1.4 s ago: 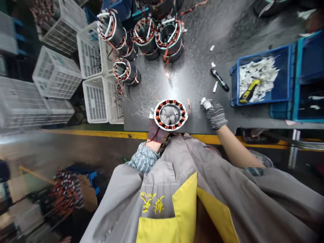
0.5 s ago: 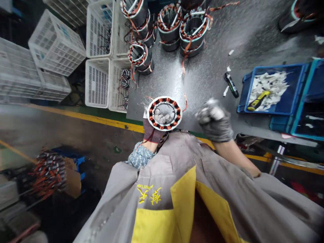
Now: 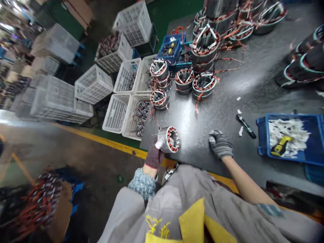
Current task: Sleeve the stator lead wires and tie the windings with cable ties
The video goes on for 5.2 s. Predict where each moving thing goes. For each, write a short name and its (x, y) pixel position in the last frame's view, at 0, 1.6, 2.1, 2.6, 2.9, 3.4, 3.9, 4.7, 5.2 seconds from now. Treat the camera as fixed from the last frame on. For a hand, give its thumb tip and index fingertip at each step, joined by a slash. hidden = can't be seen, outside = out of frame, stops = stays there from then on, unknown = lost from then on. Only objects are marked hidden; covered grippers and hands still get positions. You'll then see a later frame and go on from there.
copper-wound stator with white sleeves: (169, 140) (165, 66) (163, 55) stops
stack of wound stators: (303, 68) (303, 68) (303, 68) (303, 68) (303, 68) outside (297, 57) (233, 64) (238, 66)
left hand: (167, 134)/(173, 127) (170, 76)/(162, 70) (181, 92)/(183, 89) (234, 129)/(235, 124) (237, 120)/(240, 118) outside outside/(316, 49) (262, 56)/(255, 57) outside
right hand: (211, 138)/(209, 134) (204, 137)/(205, 132) (203, 136)/(203, 131) (207, 140)/(204, 133) (215, 141)/(213, 133) stops

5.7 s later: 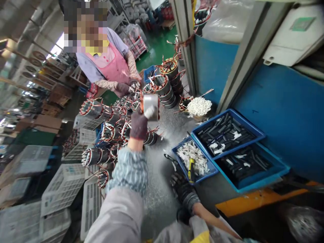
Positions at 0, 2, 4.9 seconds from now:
grey stator with orange leads: (150, 107) (146, 189) (155, 195)
left hand: (153, 103)/(152, 104) (155, 200)/(150, 204) (152, 188)/(153, 183)
right hand: (169, 190)/(169, 182) (180, 189)/(176, 182) unknown

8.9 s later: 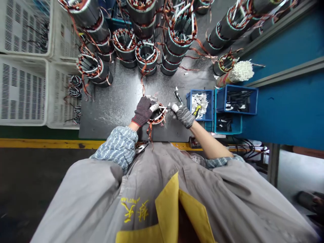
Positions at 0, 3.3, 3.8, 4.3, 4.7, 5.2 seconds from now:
grey stator with orange leads: (157, 113) (119, 110) stops
left hand: (156, 105)/(156, 104) (154, 117)/(156, 112) (152, 118)/(152, 115) (156, 111)/(159, 107) (167, 112)/(166, 113) (160, 111)/(161, 106)
right hand: (167, 105)/(169, 112) (157, 125)/(155, 119) (155, 121)/(156, 121) (178, 109)/(174, 115) (192, 123)/(191, 123) (218, 115)/(219, 122)

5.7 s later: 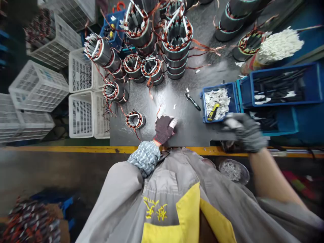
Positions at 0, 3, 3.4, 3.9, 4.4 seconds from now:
grey stator with orange leads: (135, 120) (135, 120) (135, 120) (138, 126) (136, 96)
grey stator with orange leads: (168, 126) (165, 125) (138, 126) (132, 122) (128, 90)
left hand: (175, 122)/(176, 121) (174, 133)/(172, 130) (148, 132)/(144, 133) (142, 129)/(140, 128) (140, 98)/(135, 95)

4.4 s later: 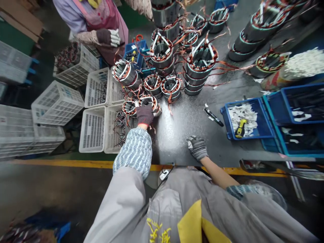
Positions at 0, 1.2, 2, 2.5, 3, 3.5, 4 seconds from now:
stack of wound stators: (199, 68) (199, 63) (193, 112) (201, 139) (201, 140) (198, 143) (199, 140)
left hand: (158, 112)/(154, 110) (201, 73)/(197, 57) (192, 125)/(187, 120) (191, 150)/(194, 150) (213, 152)/(206, 141) (194, 146)/(198, 143) (198, 146)/(198, 136)
right hand: (189, 141)/(186, 139) (182, 142)/(179, 140) unknown

